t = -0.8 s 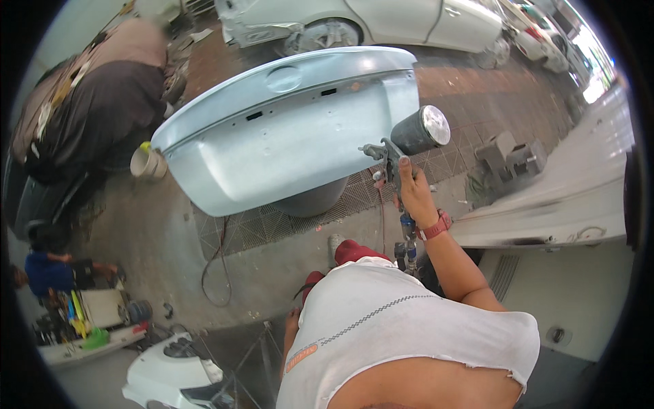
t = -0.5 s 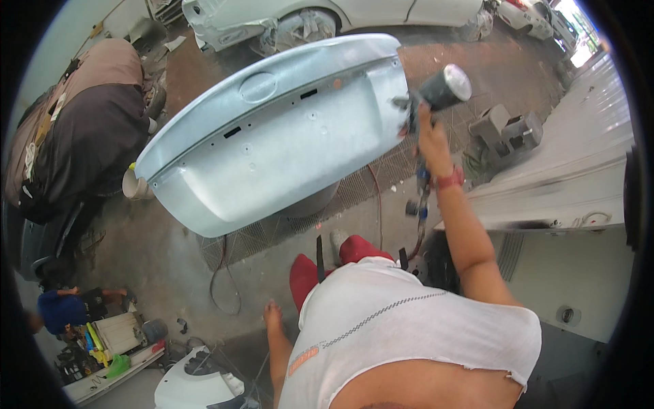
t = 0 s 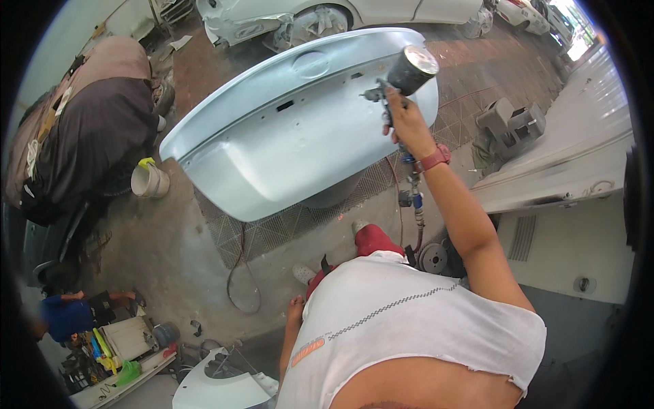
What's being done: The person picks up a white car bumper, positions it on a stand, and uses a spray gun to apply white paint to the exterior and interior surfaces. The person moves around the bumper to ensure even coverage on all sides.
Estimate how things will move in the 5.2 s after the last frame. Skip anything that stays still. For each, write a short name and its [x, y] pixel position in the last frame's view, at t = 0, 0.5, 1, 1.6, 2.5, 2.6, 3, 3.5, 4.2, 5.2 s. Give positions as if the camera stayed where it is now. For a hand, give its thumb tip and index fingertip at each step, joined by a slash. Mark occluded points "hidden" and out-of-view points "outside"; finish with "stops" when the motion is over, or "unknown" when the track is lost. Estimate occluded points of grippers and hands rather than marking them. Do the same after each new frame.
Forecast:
paint spray gun with cup: [396, 84] [221, 145] [247, 100] [440, 49] [427, 28] [401, 29] [245, 78] [171, 130] [294, 136] [283, 245]
left hand: [301, 294]/[300, 295] [258, 313]/[261, 315] [271, 308]/[275, 308] [285, 293]/[289, 295] [320, 301]/[317, 304] [316, 291]/[315, 293] [290, 293]/[291, 294] [297, 324]/[301, 323] [301, 298]/[303, 298] [324, 317]/[320, 316]
right hand: [390, 88]/[383, 109] [196, 177]/[210, 181] [215, 120]/[234, 136] [435, 50]/[434, 74] [421, 26]/[420, 45] [396, 28]/[396, 49] [221, 96]/[244, 117] [149, 145]/[163, 150] [298, 160]/[307, 166] [292, 257]/[290, 250]

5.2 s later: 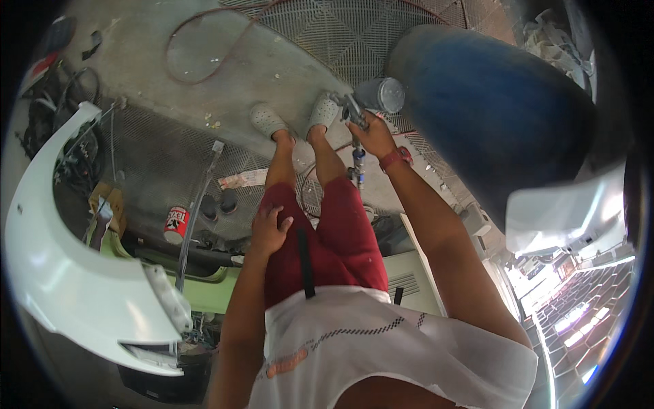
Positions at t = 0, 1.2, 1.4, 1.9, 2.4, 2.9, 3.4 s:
paint spray gun with cup: [365, 104] [370, 53] [370, 53] hidden hidden hidden hidden
left hand: [289, 220]/[279, 206] [307, 206]/[298, 195] [299, 224]/[293, 215] [181, 142]/[188, 137] [101, 97]/[117, 102] [124, 48]/[141, 54] unknown
right hand: [350, 125]/[353, 111] [348, 119]/[364, 107] [337, 182]/[338, 162] [304, 51]/[316, 30] unknown

